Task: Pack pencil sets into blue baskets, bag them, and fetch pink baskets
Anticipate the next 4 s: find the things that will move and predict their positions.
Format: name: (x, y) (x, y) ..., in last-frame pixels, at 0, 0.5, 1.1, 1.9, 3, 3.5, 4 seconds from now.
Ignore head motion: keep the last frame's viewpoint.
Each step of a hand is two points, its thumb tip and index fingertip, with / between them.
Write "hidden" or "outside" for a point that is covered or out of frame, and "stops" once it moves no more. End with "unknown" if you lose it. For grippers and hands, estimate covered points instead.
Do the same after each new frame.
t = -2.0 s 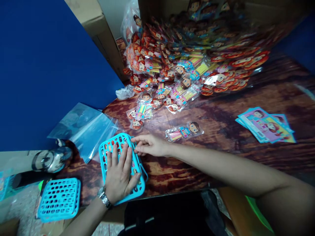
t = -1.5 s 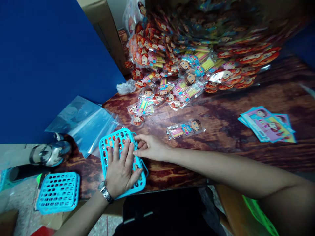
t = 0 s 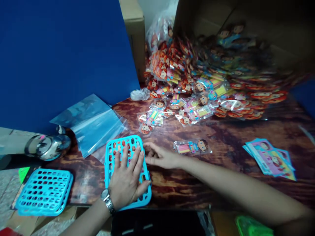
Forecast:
blue lidded basket filled with pencil sets: (127, 171) (127, 171) (126, 170) (124, 171) (130, 176) stops
left hand: (147, 179)/(145, 152) (150, 180)/(145, 152) (152, 181)/(146, 152) (154, 181)/(148, 159) (151, 191)/(149, 156) (149, 194)/(150, 159) (149, 199)/(151, 163)
right hand: (145, 157)/(142, 145) (122, 137)/(130, 139) (124, 135)/(129, 137) (130, 157)/(123, 142) (116, 146)/(118, 144) (114, 146)/(120, 148) (113, 148)/(117, 148)

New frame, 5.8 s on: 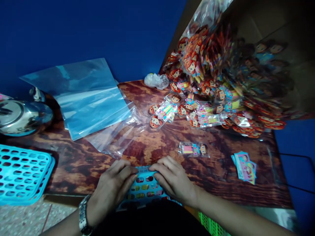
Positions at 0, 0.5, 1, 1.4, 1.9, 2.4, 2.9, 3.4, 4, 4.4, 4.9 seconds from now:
blue lidded basket filled with pencil sets: (144, 189) (144, 189) (145, 182) (145, 189) (144, 195) (142, 189) (142, 190) (140, 197) (140, 196) (143, 198) (146, 202)
left hand: (134, 175)/(138, 173) (137, 173)/(136, 175) (137, 172)/(139, 174) (137, 171)/(141, 169) (129, 168)/(126, 173) (133, 169)/(127, 177) (127, 160)/(126, 169) (99, 157)/(111, 161) (119, 162)/(124, 167) (108, 165)/(120, 163) (121, 193)/(116, 179)
right hand: (155, 175)/(150, 170) (155, 173)/(151, 172) (155, 173)/(152, 172) (154, 170)/(150, 168) (145, 171)/(149, 170) (140, 176)/(144, 172) (140, 174)/(136, 164) (139, 180)/(124, 169) (137, 181)/(123, 168) (136, 178)/(122, 166) (134, 179)/(121, 166)

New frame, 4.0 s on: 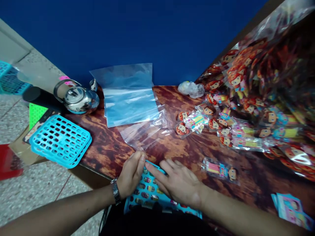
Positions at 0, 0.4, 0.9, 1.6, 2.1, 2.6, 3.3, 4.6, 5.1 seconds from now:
blue lidded basket filled with pencil sets: (160, 195) (163, 203) (167, 214) (173, 221) (171, 223) (167, 214) (167, 199) (174, 208) (179, 211)
left hand: (145, 156)/(147, 162) (136, 155)/(144, 157) (142, 185)/(143, 170) (156, 210)/(177, 204) (152, 217)/(176, 201) (148, 210)/(177, 202) (158, 206)/(177, 192) (160, 201)/(179, 189) (168, 186)/(175, 167)
right hand: (156, 179)/(146, 162) (156, 176)/(145, 161) (155, 176)/(145, 160) (181, 166)/(171, 156) (169, 225)/(165, 211) (170, 217)/(161, 215) (168, 214)/(162, 205) (184, 169)/(186, 149) (191, 160)/(193, 140)

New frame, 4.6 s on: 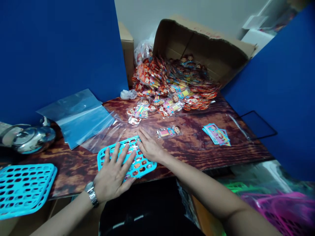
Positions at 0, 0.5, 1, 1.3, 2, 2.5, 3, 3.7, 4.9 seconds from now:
blue lidded basket filled with pencil sets: (127, 161) (126, 157) (129, 155) (132, 148) (134, 146) (134, 146) (134, 146) (134, 146) (132, 161)
clear plastic bag: (104, 135) (104, 135) (104, 135) (104, 135) (104, 136) (96, 95) (130, 104) (130, 109) (127, 119)
left hand: (132, 175)/(136, 154) (129, 158)/(130, 143) (115, 150)/(119, 140) (122, 151)/(118, 138) (103, 144)/(103, 139) (77, 110)/(71, 89) (114, 115)/(115, 109) (123, 133)/(118, 122) (122, 141)/(117, 132)
right hand: (137, 142)/(137, 130) (134, 132)/(132, 120) (109, 177)/(102, 156) (128, 152)/(122, 140) (115, 126)/(118, 126) (121, 85)/(115, 82) (149, 110)/(142, 105) (147, 129)/(142, 118) (138, 138)/(138, 125)

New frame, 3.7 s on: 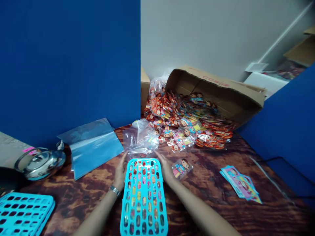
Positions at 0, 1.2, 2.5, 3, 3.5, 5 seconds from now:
blue lidded basket filled with pencil sets: (144, 195) (140, 213) stops
clear plastic bag: (141, 139) (137, 150) (135, 153) (135, 153) (135, 153) (133, 157)
left hand: (131, 166)/(127, 152) (129, 179)/(125, 164) (121, 193)/(123, 179) (115, 174)/(122, 177) (117, 179)/(114, 173) (111, 190)/(114, 187)
right hand: (156, 164)/(152, 150) (146, 176)/(147, 158) (152, 176)/(144, 170) (148, 161)/(144, 168) (150, 169)/(145, 165) (153, 179)/(146, 174)

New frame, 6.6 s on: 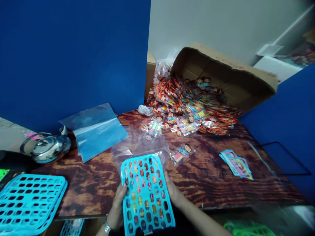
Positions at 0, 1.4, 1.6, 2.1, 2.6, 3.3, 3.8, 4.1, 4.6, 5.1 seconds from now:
blue lidded basket filled with pencil sets: (146, 195) (146, 181) (146, 180) (141, 169) (141, 158) (143, 159) (157, 155) (156, 155) (154, 156) (151, 158)
clear plastic bag: (140, 151) (143, 162) (144, 161) (139, 157) (139, 146) (141, 147) (144, 146) (145, 146) (145, 146) (145, 149)
left hand: (125, 182)/(132, 175) (127, 191)/(130, 176) (129, 204)/(128, 180) (127, 192)/(120, 171) (123, 182)/(119, 168) (124, 180)/(118, 162) (130, 171)/(132, 158) (129, 172)/(133, 162) (127, 169)/(130, 162) (121, 166)/(122, 162)

